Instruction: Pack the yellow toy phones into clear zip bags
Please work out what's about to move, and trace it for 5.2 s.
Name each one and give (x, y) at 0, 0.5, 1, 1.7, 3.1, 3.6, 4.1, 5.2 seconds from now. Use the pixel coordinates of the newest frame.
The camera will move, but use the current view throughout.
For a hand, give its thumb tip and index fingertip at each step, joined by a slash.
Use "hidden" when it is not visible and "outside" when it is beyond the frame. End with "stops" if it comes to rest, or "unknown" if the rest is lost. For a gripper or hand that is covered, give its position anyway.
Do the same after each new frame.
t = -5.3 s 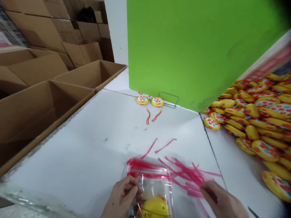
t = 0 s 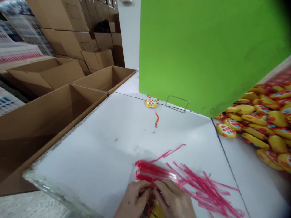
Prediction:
yellow toy phone: (156, 210) (164, 211) (165, 211) (161, 211) hidden hidden hidden hidden
yellow toy phone: (151, 104) (151, 104) (151, 104) (151, 104) (146, 113) (154, 139) (171, 196) hidden
clear zip bag: (155, 202) (160, 200) (162, 200) (159, 202) hidden hidden hidden hidden
clear zip bag: hidden hidden hidden hidden hidden (157, 188) (162, 205) (156, 202)
left hand: (153, 189)/(156, 197) (150, 189)/(153, 200) (151, 187)/(149, 194) (140, 187)/(140, 197) unknown
right hand: (159, 189)/(154, 189) (175, 182)/(174, 185) (206, 200)/(202, 194) (183, 200)/(182, 208) (145, 115)/(144, 109) unknown

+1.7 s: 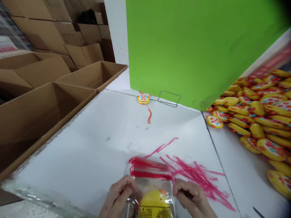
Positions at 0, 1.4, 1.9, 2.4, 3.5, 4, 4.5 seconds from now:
yellow toy phone: (143, 99) (137, 110) (146, 136) (163, 189) hidden hidden (153, 206)
clear zip bag: hidden hidden (151, 182) (155, 198) (150, 196) (146, 197) (148, 195)
right hand: (175, 191)/(174, 198) (137, 111)/(136, 106) unknown

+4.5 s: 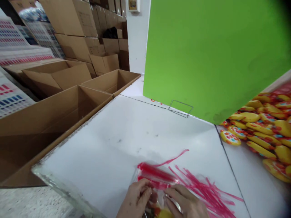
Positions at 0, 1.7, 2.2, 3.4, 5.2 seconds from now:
yellow toy phone: (164, 213) (157, 212) (156, 210) (160, 214) hidden
left hand: (154, 188)/(155, 195) (147, 188)/(145, 194) (146, 186)/(145, 195) (144, 187)/(145, 192) (20, 166)/(19, 164)

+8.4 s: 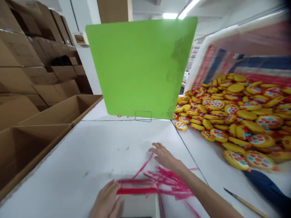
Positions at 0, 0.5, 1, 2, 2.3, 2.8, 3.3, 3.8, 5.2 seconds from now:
bunch of pink plastic strips: (172, 181) (179, 177) (185, 182) (186, 185) (190, 188) (198, 184) (193, 183) (189, 183) (210, 178)
left hand: (116, 200)/(119, 187) (158, 172)/(148, 154) (189, 205)/(181, 169) (181, 187)/(185, 185) (187, 185)/(189, 186) (153, 166)/(157, 168) (164, 159)/(162, 164) (181, 156)/(177, 161) (179, 190)/(180, 196)
right hand: (153, 156)/(149, 152) (171, 159)/(170, 158) (192, 181)/(186, 165) (188, 186)/(190, 192) (186, 174)/(194, 187) (192, 164)/(199, 172) (186, 164)/(186, 171) (182, 168)/(177, 172) (202, 162)/(205, 171)

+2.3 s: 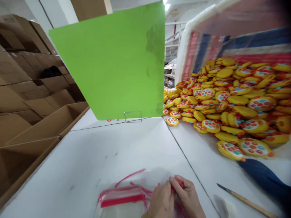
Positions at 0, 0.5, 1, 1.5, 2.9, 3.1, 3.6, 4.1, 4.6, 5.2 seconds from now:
bunch of pink plastic strips: (176, 193) (182, 188) (176, 188) (170, 189) (194, 180) (193, 180) (173, 189) (170, 194) (169, 196) (166, 195)
left hand: (172, 190)/(177, 190) (137, 173)/(141, 175) (148, 163)/(145, 170) (163, 159)/(160, 165) (165, 196)/(166, 203) (170, 196)/(173, 198) (161, 183)/(162, 189) (163, 192)/(172, 185) (164, 180)/(162, 197) (141, 192)/(146, 190)
right hand: (170, 178)/(179, 192) (175, 165)/(185, 173) (169, 167)/(170, 174) (163, 173)/(160, 177) (185, 163)/(190, 172) (185, 163)/(192, 173) (167, 183)/(170, 188) (167, 188)/(169, 195) (161, 180)/(170, 190) (155, 174)/(163, 181)

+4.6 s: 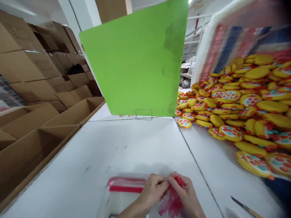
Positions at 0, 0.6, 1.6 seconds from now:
bunch of pink plastic strips: (173, 194) (170, 192) (153, 194)
left hand: (170, 178)/(166, 194) (146, 184)/(151, 184) (139, 191)/(143, 194)
right hand: (166, 177)/(175, 189) (161, 170)/(168, 179) (141, 185)/(146, 193)

